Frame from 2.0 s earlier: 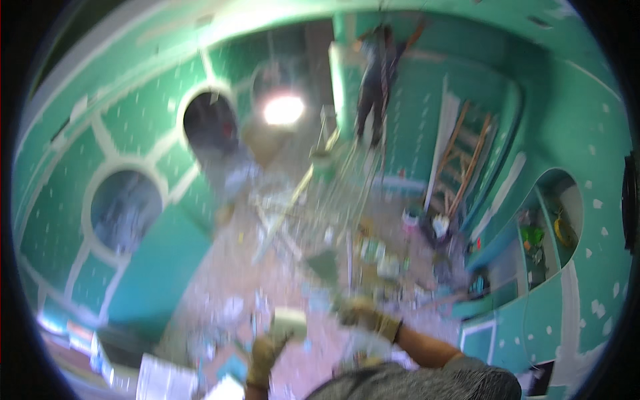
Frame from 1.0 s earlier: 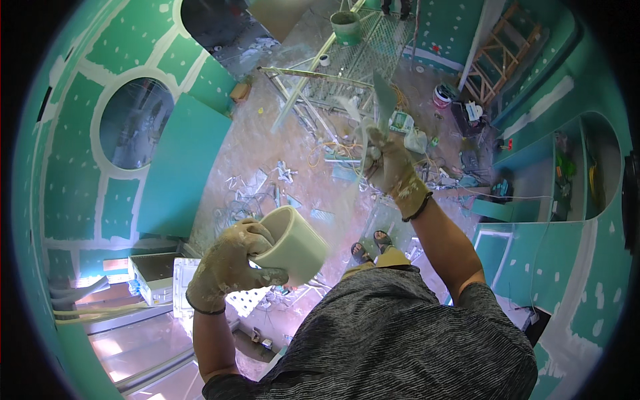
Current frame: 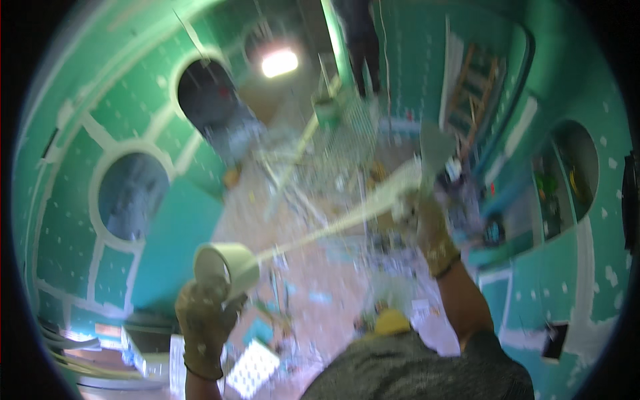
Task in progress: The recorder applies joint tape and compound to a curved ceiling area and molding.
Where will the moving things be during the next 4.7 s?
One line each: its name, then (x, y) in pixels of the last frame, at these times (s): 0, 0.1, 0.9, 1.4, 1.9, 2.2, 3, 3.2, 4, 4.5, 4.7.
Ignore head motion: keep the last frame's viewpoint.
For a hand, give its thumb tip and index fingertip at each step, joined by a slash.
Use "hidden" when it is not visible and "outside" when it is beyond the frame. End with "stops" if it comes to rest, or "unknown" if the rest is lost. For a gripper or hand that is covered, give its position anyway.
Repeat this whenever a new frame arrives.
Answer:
roll of white mesh joint tape: (227, 270) (214, 263) hidden hidden hidden hidden hidden (67, 63) outside (441, 10) (456, 8)
wide metal putty knife: (433, 160) (432, 155) outside hidden hidden hidden outside hidden hidden hidden hidden
right hand: (408, 195)/(406, 196) (401, 193)/(400, 192) outside outside outside outside outside outside unknown

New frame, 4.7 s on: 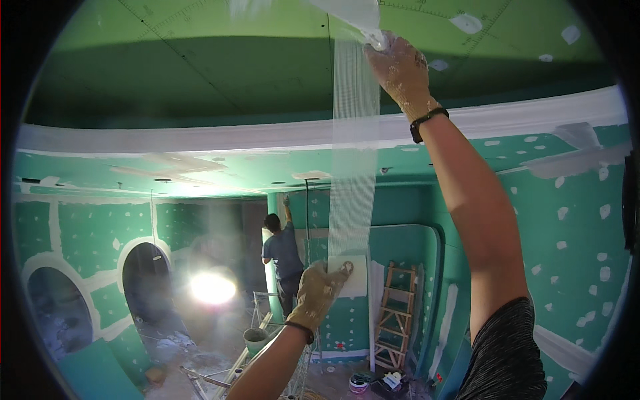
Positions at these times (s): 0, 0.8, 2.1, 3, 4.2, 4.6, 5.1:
roll of white mesh joint tape: (346, 276) (351, 273) (354, 299) (351, 310) (364, 269) (371, 247) (379, 230)
wide metal putty knife: (360, 17) (364, 18) (390, 10) outside outside outside outside
left hand: (349, 263)/(337, 274) (353, 253)/(340, 270) (337, 110)/(338, 117) (336, 58)/(332, 56) (326, 45)/(317, 50) (335, 39)/(327, 43) (329, 40)/(325, 44)
right hand: (369, 48)/(375, 42) (363, 33)/(371, 22) (384, 59)/(380, 51) (376, 18)/(377, 23) (353, 6)/(359, 2) (363, 1)/(370, 0) (409, 18)/(420, 19)

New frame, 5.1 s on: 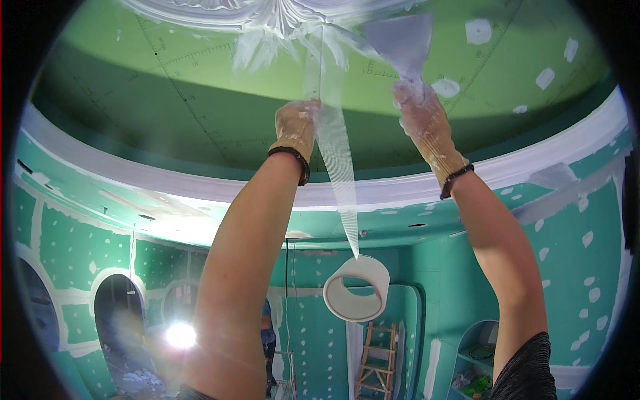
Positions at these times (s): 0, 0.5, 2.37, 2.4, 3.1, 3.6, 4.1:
roll of white mesh joint tape: (356, 289) (376, 295) (351, 297) (349, 299) (343, 322) (350, 312) (361, 304)
wide metal putty knife: (404, 50) (348, 67) (318, 52) (317, 52) (322, 58) stops
left hand: (318, 105)/(314, 108) (316, 101)/(321, 108) (296, 102)/(300, 99) (291, 102)/(295, 99) (324, 297)/(318, 290) (320, 284)/(329, 288) (355, 326)/(352, 323)
right hand: (392, 88)/(402, 87) (355, 87)/(355, 105) (310, 69)/(308, 84) (306, 68)/(304, 83) (317, 69)/(313, 84) (316, 71)/(313, 87) (317, 73)/(312, 91)

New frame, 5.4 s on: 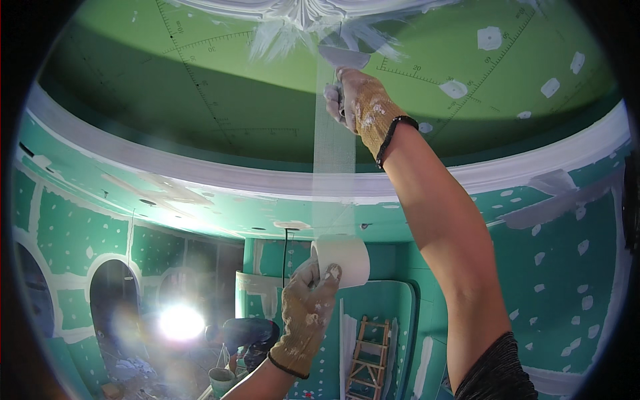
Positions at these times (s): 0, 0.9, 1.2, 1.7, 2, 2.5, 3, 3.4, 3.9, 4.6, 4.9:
roll of white mesh joint tape: (340, 262) (335, 245) (334, 242) (336, 228) (337, 213) (334, 198) (334, 189) (328, 184) (333, 175) (340, 171) (337, 169)
wide metal putty knife: (344, 61) (346, 71) (345, 76) (340, 80) (341, 79) (333, 69) (336, 79) (328, 98) (351, 122) (361, 54) (367, 51)
left hand: (335, 269)/(334, 262) (332, 247)/(331, 249) (332, 241)/(331, 246) (334, 225)/(328, 228) (336, 207)/(331, 211) (334, 188)/(331, 188) (335, 180)/(332, 180) (332, 172)/(333, 173) (330, 160)/(328, 163) (335, 155)/(332, 162) (333, 154)/(330, 160)
right hand: (340, 71)/(335, 80) (342, 81)/(340, 89) (343, 86)/(341, 93) (342, 89)/(340, 96) (347, 78)/(342, 87) (361, 41)/(350, 39) (353, 54)/(343, 57) (348, 85)/(337, 86) (368, 135)/(362, 133) (392, 43)/(395, 39) (393, 42)/(410, 45)

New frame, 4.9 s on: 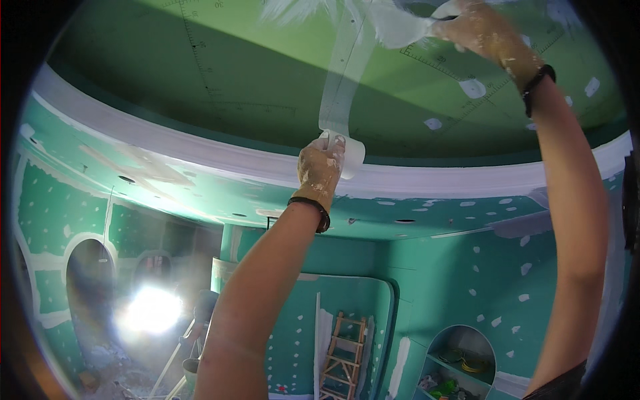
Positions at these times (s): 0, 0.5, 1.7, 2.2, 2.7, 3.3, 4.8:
roll of white mesh joint tape: (342, 155) (340, 156) (342, 166) (344, 161) (350, 178) (339, 213) (331, 294)
wide metal putty knife: (402, 27) (418, 48) (349, 79) (344, 85) stops
left hand: (341, 137)/(335, 145) (340, 142)/(330, 149) (344, 143)/(332, 153) (348, 146)/(338, 155) (355, 190)/(346, 178) (344, 228)/(332, 216) (340, 317)/(339, 306)
right hand: (434, 23)/(448, 31) (449, 41)/(464, 46) (372, 61)/(369, 58) (359, 74)/(352, 66) (361, 71)/(360, 65) (363, 67)/(361, 61) (361, 67)/(349, 55)

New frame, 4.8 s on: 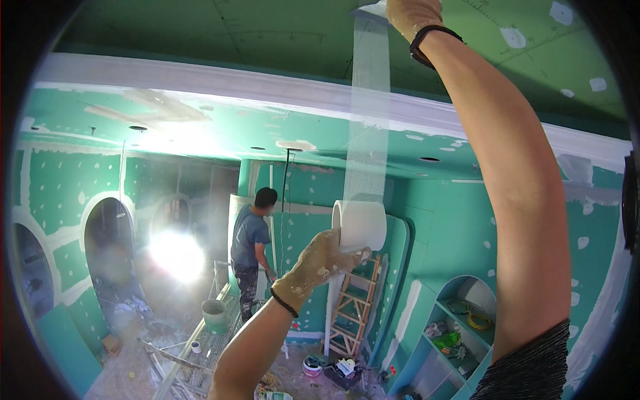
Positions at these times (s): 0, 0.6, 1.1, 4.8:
roll of white mesh joint tape: (359, 226) (341, 271) (354, 254) (334, 134)
wide metal putty knife: (375, 9) (378, 7) (381, 15) (410, 67)
left hand: (368, 252)/(366, 240) (344, 292)/(346, 285) (356, 270)/(351, 263) (338, 128)/(326, 127)
right hand: outside outside (405, 2)/outside (426, 95)/(436, 91)

